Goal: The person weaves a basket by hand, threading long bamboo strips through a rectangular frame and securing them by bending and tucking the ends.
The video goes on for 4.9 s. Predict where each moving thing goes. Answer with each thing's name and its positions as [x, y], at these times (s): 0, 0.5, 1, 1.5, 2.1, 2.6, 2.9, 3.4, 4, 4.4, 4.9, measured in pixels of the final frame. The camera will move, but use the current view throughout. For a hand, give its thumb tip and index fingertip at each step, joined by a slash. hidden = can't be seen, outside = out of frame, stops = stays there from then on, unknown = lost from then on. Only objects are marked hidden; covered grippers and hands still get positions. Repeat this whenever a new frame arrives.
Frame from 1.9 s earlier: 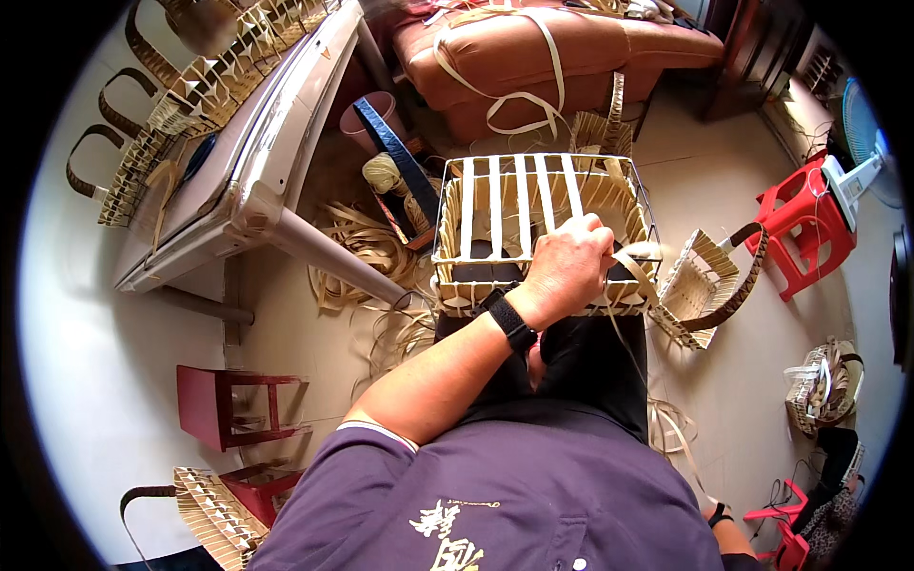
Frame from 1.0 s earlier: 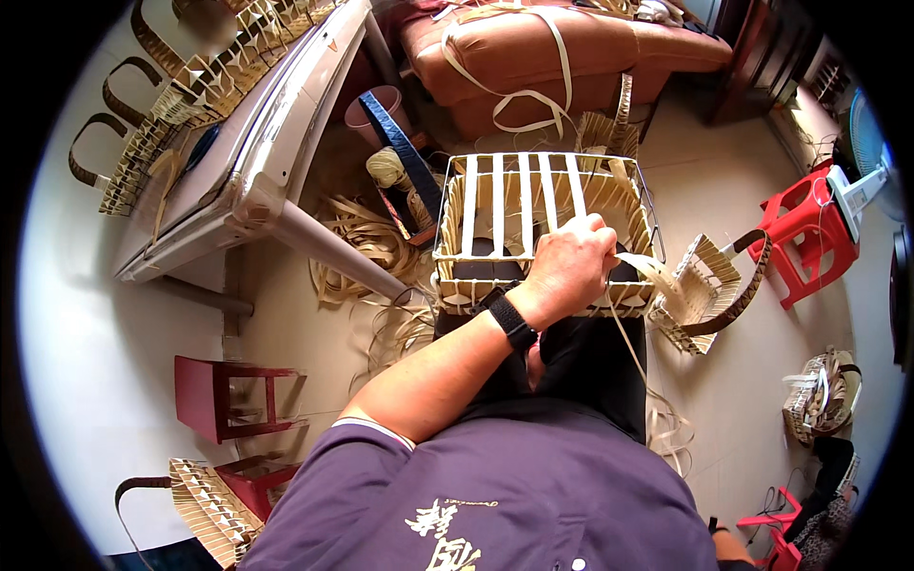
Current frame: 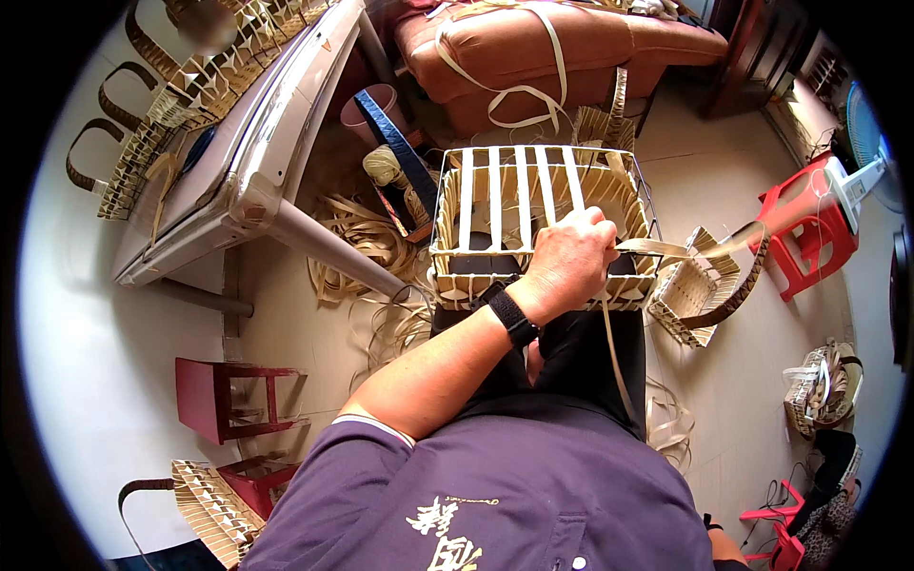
rectangular wire-frame woven basket: [541, 226] [538, 222] [548, 225] [534, 219] [530, 226] [534, 237] [537, 241] [535, 242] [553, 249] stops
long pale bamboo weaving strip: [646, 248] [640, 244] [639, 266] [632, 249] [630, 109] [591, 156] [595, 176] [594, 183] [614, 188] stops
left hand: [620, 264]/[609, 259] [612, 261]/[598, 257] [622, 269]/[611, 264] [605, 255]/[595, 255] [614, 166]/[604, 160] [599, 169]/[594, 157] [596, 170]/[599, 167] [601, 176]/[597, 174] [617, 182]/[605, 180] [618, 172]/[611, 186] [620, 174]/[617, 185]
right hand: [703, 530]/[708, 524] [597, 337]/[594, 300] [707, 444]/[699, 434] [659, 283]/[664, 266] [680, 78]/[677, 83] [592, 124]/[595, 118] [592, 141]/[593, 132] [592, 127]/[589, 113] [615, 196]/[596, 177] [620, 175]/[602, 171] [617, 183]/[613, 182]

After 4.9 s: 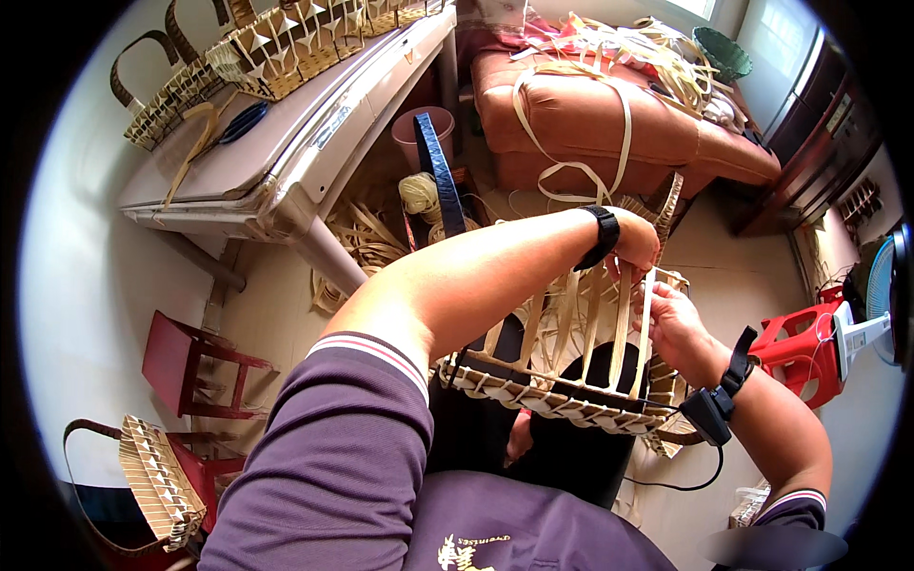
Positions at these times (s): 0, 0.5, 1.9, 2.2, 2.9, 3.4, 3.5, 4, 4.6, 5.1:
rectangular wire-frame woven basket: [568, 340] [564, 329] [566, 311] [566, 312] [574, 319] [580, 314] [581, 314] [580, 315] [575, 323] [575, 321]
long pale bamboo weaving strip: [647, 297] [637, 313] [613, 336] [611, 357] [610, 380] [609, 386] [610, 387] [619, 406] [669, 426] [633, 399]
left hand: [658, 287]/[652, 295] [642, 273]/[638, 269] [614, 381]/[620, 377] [605, 391]/[616, 396] [579, 445]/[585, 429] [609, 393]/[620, 380] [607, 392]/[619, 380] [621, 384]/[620, 381] [636, 374]/[626, 372] [636, 380]/[627, 381]
right hand: [653, 295]/[649, 292] [633, 342]/[629, 340] [625, 358]/[618, 360] [647, 369]/[649, 373] [615, 404]/[600, 410] [614, 406]/[598, 418] [613, 406]/[597, 417] [609, 482]/[597, 485] [717, 555]/[705, 542] [665, 449]/[681, 399]

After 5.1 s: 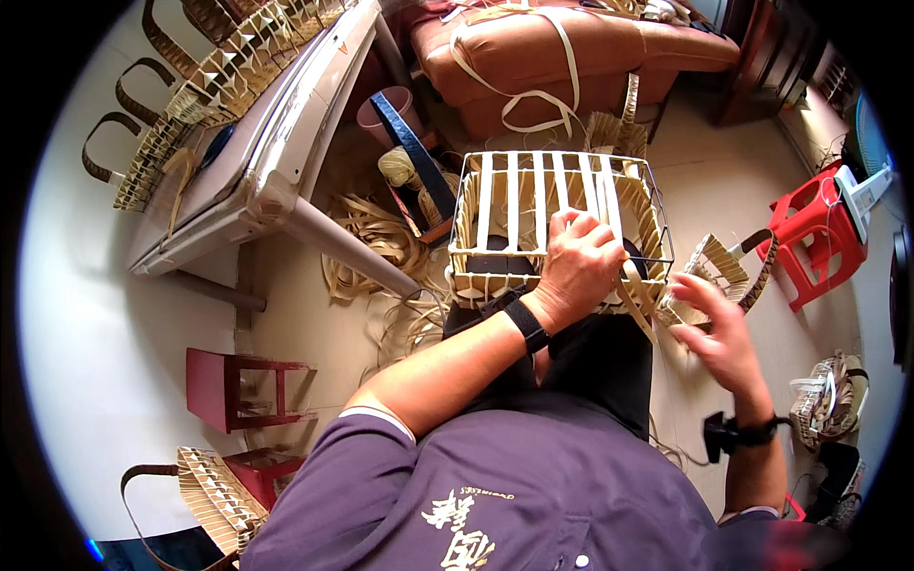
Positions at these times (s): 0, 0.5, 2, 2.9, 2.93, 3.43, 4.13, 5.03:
long pale bamboo weaving strip: [638, 290] [621, 234] [616, 225] stops
left hand: [635, 270]/[627, 273] [637, 282]/[626, 278] [621, 277]/[620, 277] stops
right hand: [687, 335]/[687, 279] [650, 238]/[650, 231] [650, 274]/[626, 250] [630, 269]/[614, 272] [630, 269]/[614, 272] [634, 267]/[619, 282] [634, 278]/[629, 281] [643, 275]/[638, 271]

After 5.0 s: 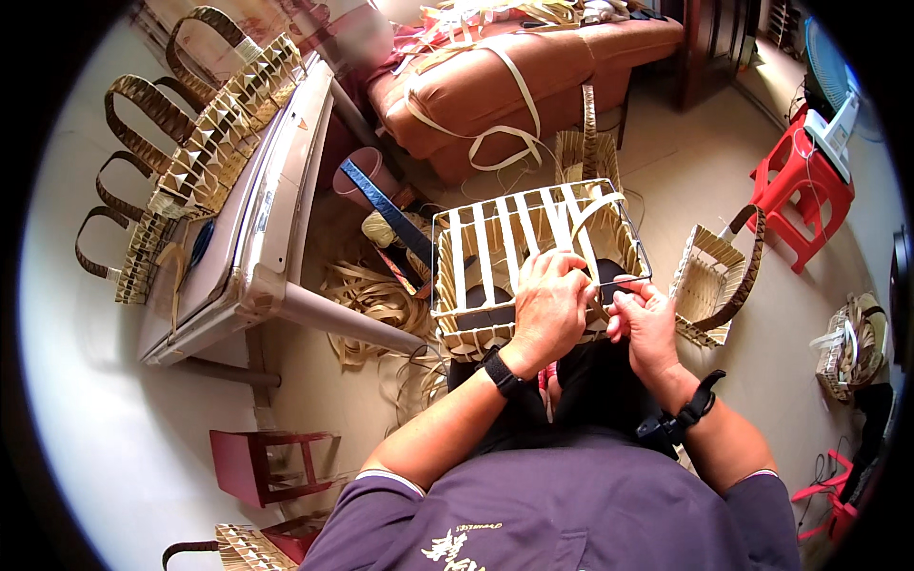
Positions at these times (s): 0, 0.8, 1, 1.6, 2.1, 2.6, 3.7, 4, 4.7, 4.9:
long pale bamboo weaving strip: [588, 254] [588, 254] [587, 255] [611, 301] [667, 334] [678, 303] [678, 291] [634, 341] [652, 282] [652, 320]
left hand: [601, 301]/[593, 300] [598, 305]/[591, 303] [597, 306]/[592, 304] [603, 317]/[604, 299] [609, 299]/[606, 297] [616, 296]/[611, 296] [622, 295]/[613, 297] [619, 298]/[612, 302] [622, 291]/[615, 294] [626, 291]/[617, 297]
right hand: [629, 294]/[623, 290] [611, 317]/[608, 310] [605, 319]/[602, 310] [637, 306]/[646, 325] [786, 456]/[782, 450] [703, 372]/[704, 357] [672, 375]/[660, 391] [617, 345]/[615, 320] [655, 382]/[648, 383] [736, 428]/[737, 432]

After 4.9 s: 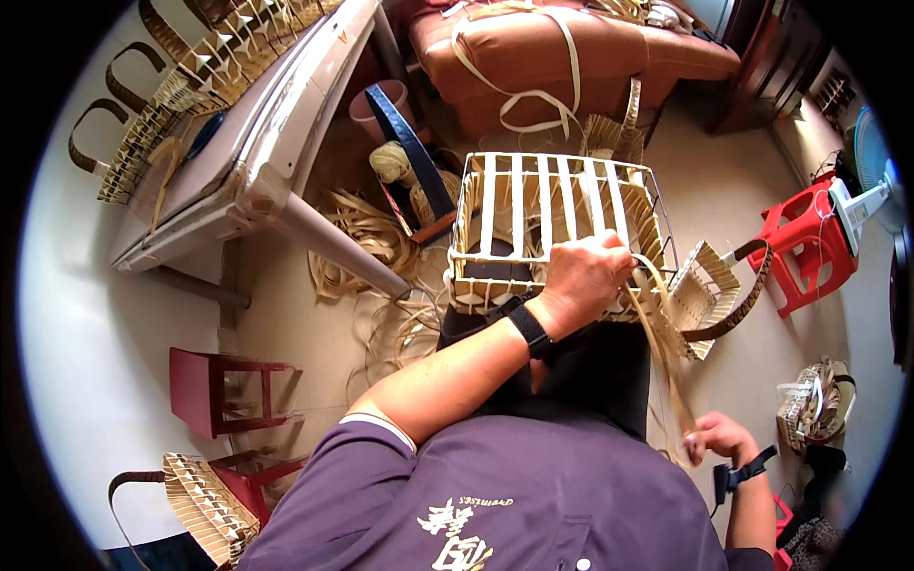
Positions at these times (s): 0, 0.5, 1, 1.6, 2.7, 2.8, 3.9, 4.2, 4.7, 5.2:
long pale bamboo weaving strip: [653, 314] [652, 282] [639, 339] [646, 281] [654, 282] [654, 284] [680, 303] [662, 281] [634, 342] [655, 296]
left hand: [643, 277]/[633, 280] [641, 277]/[633, 280] [645, 282]/[638, 280] [641, 279]/[632, 279] [649, 279]/[640, 279] [647, 278]/[639, 280] [659, 288]/[652, 287] [643, 280]/[634, 282] [641, 289]/[635, 288] [644, 290]/[640, 287]
right hand: [702, 441]/[702, 445] [640, 357]/[653, 340] [692, 443]/[695, 441] [658, 392]/[656, 391] [622, 345]/[624, 336] [619, 329]/[622, 340] [730, 492]/[724, 479] [624, 348]/[627, 328] [676, 456]/[676, 435] [700, 458]/[701, 453]

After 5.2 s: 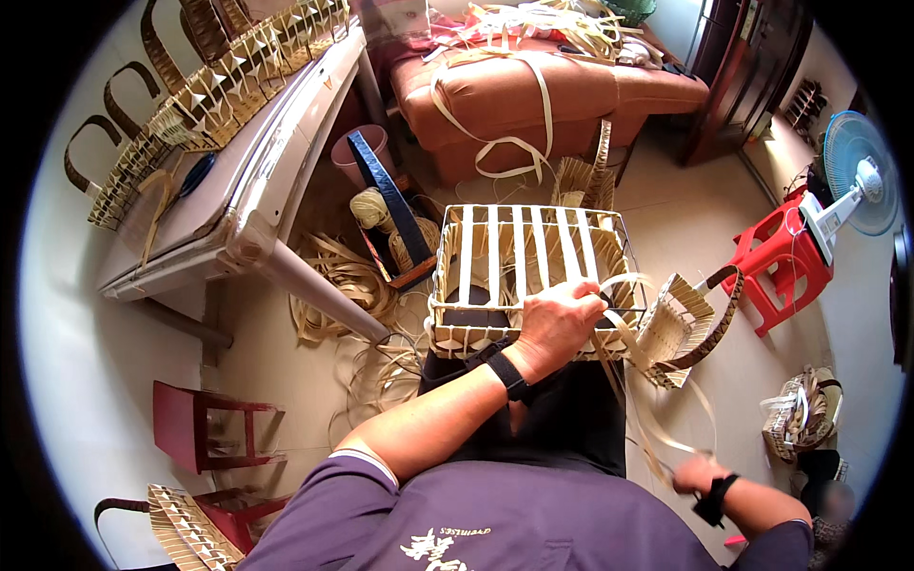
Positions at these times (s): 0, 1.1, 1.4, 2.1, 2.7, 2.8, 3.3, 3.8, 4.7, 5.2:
long pale bamboo weaving strip: [623, 331] [589, 372] [598, 392] [625, 401] [629, 390] [631, 347] [623, 331] [623, 423] [608, 350] [606, 322]
right hand: [682, 479]/[682, 475] [604, 399]/[608, 374] [621, 383]/[598, 387] [650, 466]/[640, 438] [701, 509]/[702, 509] [721, 519]/[723, 518] [586, 397]/[589, 389] [724, 561]/[725, 560] [710, 560]/[707, 556] [625, 356]/[631, 319]

